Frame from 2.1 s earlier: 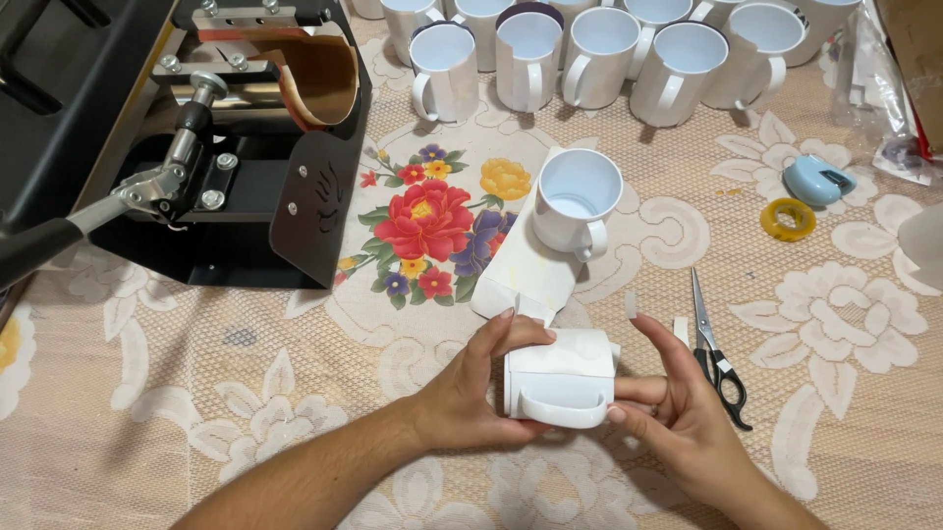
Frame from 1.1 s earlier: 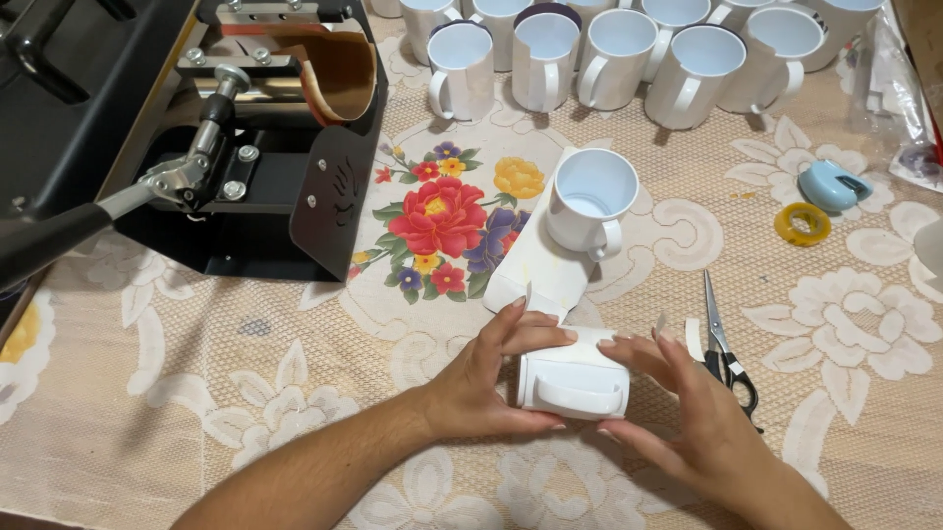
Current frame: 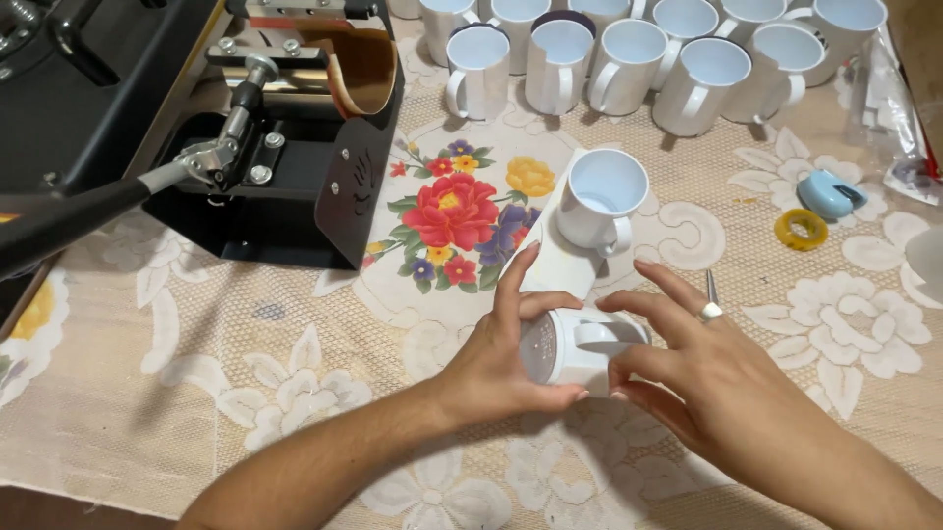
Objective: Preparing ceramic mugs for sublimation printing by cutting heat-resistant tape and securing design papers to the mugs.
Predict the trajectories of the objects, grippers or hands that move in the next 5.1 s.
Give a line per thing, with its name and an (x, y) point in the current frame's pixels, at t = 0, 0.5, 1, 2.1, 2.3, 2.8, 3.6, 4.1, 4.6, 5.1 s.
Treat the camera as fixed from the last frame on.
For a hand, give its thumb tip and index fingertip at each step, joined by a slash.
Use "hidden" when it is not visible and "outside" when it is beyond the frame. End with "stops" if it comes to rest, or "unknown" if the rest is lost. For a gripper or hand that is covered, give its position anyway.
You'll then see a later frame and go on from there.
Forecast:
white mug wrapped in design paper: (582, 350) (571, 349) (569, 345) (577, 345) (578, 341) (589, 326) (612, 357) (603, 348) (606, 329) (603, 324)
small translucent tape piece: hidden hidden hidden hidden hidden hidden (668, 266) (684, 262) (606, 385) (596, 383)
left hand: (581, 395)/(532, 246) (581, 392)/(532, 247) (580, 389)/(530, 246) (573, 385)/(523, 244) (574, 384)/(522, 243) (582, 380)/(594, 371) (584, 414)/(581, 403) (581, 388)/(583, 362) (595, 381)/(594, 366) (594, 373)/(595, 366)
right hand: (614, 392)/(623, 391) (590, 373)/(606, 369) (597, 363)/(603, 355) (613, 372)/(595, 346) (608, 401)/(586, 368) (654, 371)/(632, 370) (649, 363)/(662, 280) (657, 344)/(687, 275) (619, 387)/(618, 408) (608, 375)/(604, 399)

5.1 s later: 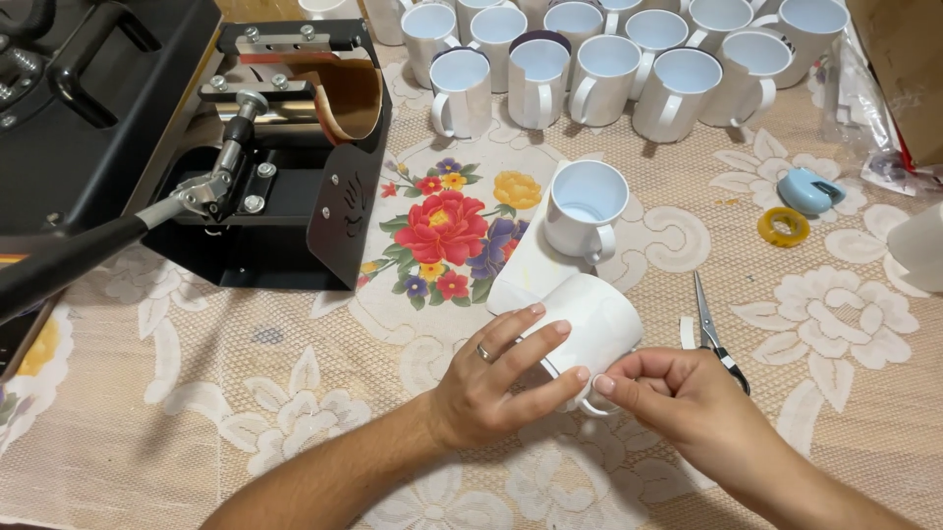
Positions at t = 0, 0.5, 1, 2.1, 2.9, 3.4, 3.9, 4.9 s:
white mug wrapped in design paper: (588, 330) (584, 334) (600, 366) (654, 259) stops
white tape strip: hidden hidden hidden hidden hidden (596, 424) (596, 402) (581, 397)
left hand: (582, 379)/(580, 371) (575, 373)/(576, 370) (580, 419)/(572, 396) (567, 382)/(565, 378) (552, 356)/(552, 353) (581, 415)/(584, 421) (574, 399)/(581, 399) (574, 405)/(570, 406)
right hand: (597, 381)/(595, 404) (592, 395)/(622, 403) (669, 313)/(672, 307) (663, 288)/(659, 266) (760, 379)/(754, 375) (608, 444)/(608, 441) (610, 418)/(603, 395) (719, 377)/(736, 352)

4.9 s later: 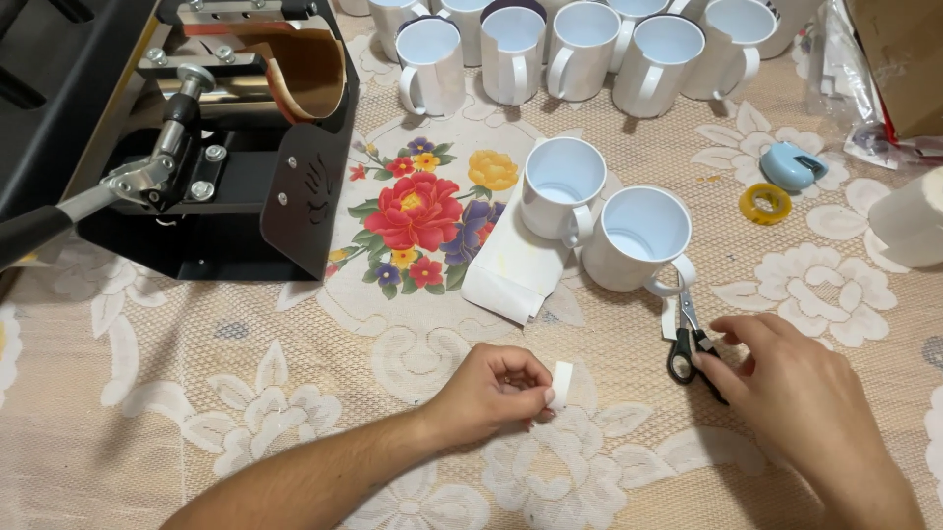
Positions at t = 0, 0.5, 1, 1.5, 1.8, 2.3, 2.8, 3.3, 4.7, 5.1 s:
black-handled scissors: (691, 331) (705, 328) (724, 318) (750, 298) (715, 344) (637, 365) (625, 369) (594, 463) (682, 366) outside
white tape strip: (560, 386) (562, 375) (567, 376) (565, 378) (568, 371) (582, 381) (574, 384) (560, 428) (615, 355) hidden
left hand: (553, 394)/(549, 396) (554, 396)/(549, 384) (551, 397)/(559, 374) (551, 399)/(556, 377) (555, 394)/(552, 376) (557, 400)/(567, 394) (557, 403)/(562, 402) (559, 415)/(558, 420) (552, 419)/(561, 417) (555, 411)/(556, 411)
right hand: (700, 360)/(718, 333) (713, 358)/(711, 321) (718, 361)/(745, 343) (745, 330)/(781, 289) (664, 371)/(688, 349) (585, 392)/(616, 370) (573, 393)/(601, 371) (582, 440)/(578, 437) (615, 405)/(646, 351) (915, 235)/outside

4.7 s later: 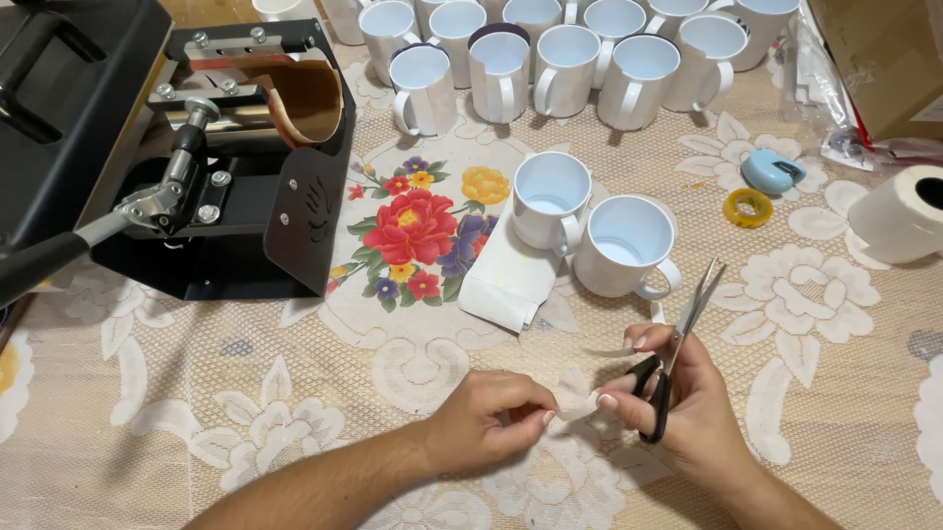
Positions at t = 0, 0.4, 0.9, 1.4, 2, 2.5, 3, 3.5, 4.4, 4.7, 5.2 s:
black-handled scissors: (670, 361) outside outside outside outside (571, 390) (553, 407) (568, 392) (558, 409) (506, 439) (526, 422)
white tape strip: (607, 353) hidden hidden hidden hidden (553, 346) (549, 349) (544, 341) stops
white tape backing strip: (575, 412) hidden hidden hidden hidden (803, 371) stops
left hand: (548, 416)/(557, 414) (551, 408)/(552, 409) (547, 400)/(552, 399) (548, 401)/(553, 400) (548, 400)/(554, 401) (532, 363)/(542, 341) (522, 346)/(529, 334) (515, 343)/(522, 336) (508, 343)/(517, 334) (506, 336)/(515, 336) (510, 342)/(515, 345)
right hand: (609, 401)/(637, 348) (886, 230)/outside outside outside outside (610, 387)/(603, 331) (605, 395)/(598, 336) (588, 409)/(596, 333) (602, 441)/(587, 427) (551, 497)/(557, 444) (542, 495)/(550, 443)

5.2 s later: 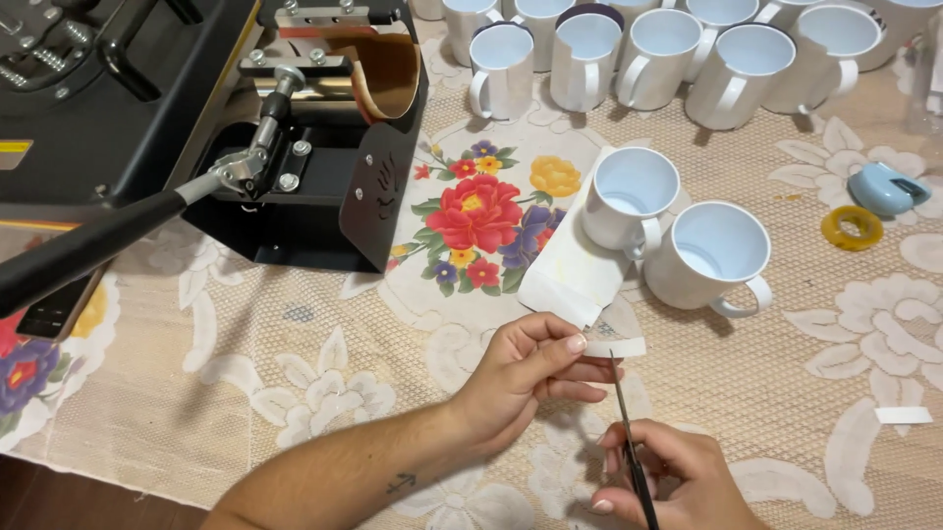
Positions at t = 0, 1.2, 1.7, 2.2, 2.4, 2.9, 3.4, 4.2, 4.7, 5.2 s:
white mug wrapped in design paper: (707, 258) (707, 258) (707, 258) (707, 258) (707, 258) (707, 258) (707, 258) (699, 254) (702, 355) (698, 322)
black-handled scissors: (629, 442) (645, 415) (644, 423) outside outside outside outside outside outside hidden
white tape strip: (614, 347) (572, 283) (570, 271) (542, 266) (552, 277) (585, 297) (605, 318) (575, 277) (666, 215) (654, 153)
short cut tape piece: hidden hidden hidden hidden hidden hidden (606, 393) (694, 306) (778, 225) (828, 281)
left hand: (582, 344)/(586, 349) (570, 323)/(566, 288) (583, 342)/(564, 275) (564, 341)/(532, 272) (569, 353)/(541, 283) (595, 383)/(581, 302) (598, 397)/(596, 321) (595, 379)/(566, 282) (694, 354)/(647, 218) (713, 338)/(630, 164)
right hand: (591, 502)/(603, 450) (605, 454)/(616, 414) (599, 455)/(609, 415) (745, 519)/(775, 457) (870, 468)/outside (812, 422)/(816, 418) (618, 394)/(618, 381) (705, 297)/(725, 213) (769, 392)/(790, 240) (852, 344)/(865, 289)

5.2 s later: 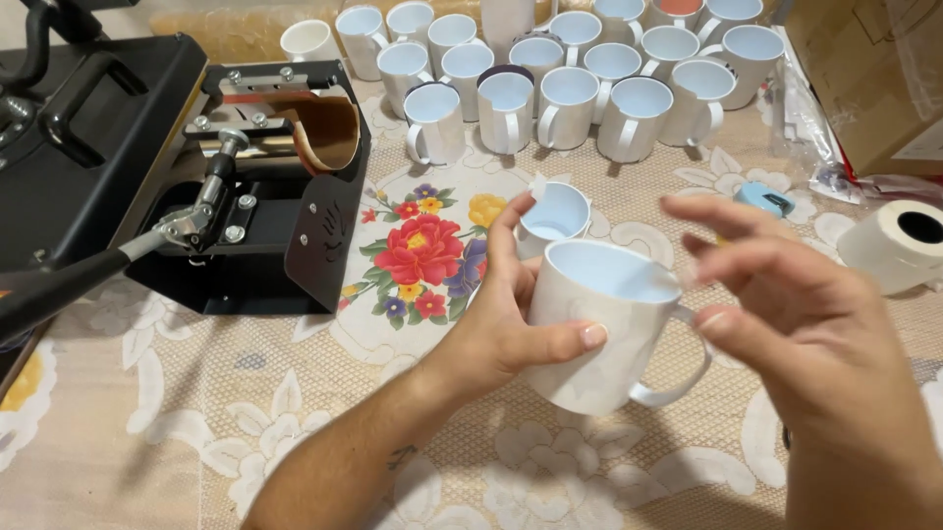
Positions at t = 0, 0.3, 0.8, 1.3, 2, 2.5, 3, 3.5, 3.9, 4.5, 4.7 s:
white mug wrapped in design paper: (601, 324) (589, 309) (591, 308) (588, 301) (614, 317) (612, 315) (617, 308) (584, 268) stops
white tape strip: (538, 184) (502, 164) (491, 167) (495, 164) (653, 299) (711, 327) (752, 150) (755, 180) hidden hidden hidden
left hand: (591, 330)/(530, 195) (589, 331)/(495, 179) (601, 341)/(481, 180) (598, 347)/(481, 178) (626, 367)/(627, 289) (636, 359)/(648, 375) (622, 410)/(616, 367) (577, 313)/(567, 221) (601, 337)/(555, 202) (611, 355)/(527, 202) (612, 358)/(527, 205)
right hand: (692, 323)/(697, 279) (662, 355)/(666, 349) (657, 325)/(673, 316) (662, 315)/(742, 256) (675, 349)/(720, 293) (780, 298)/(759, 310) (704, 258)/(760, 168) (682, 279)/(774, 200) (666, 349)/(660, 340) (651, 334)/(657, 322) (647, 335)/(664, 317)

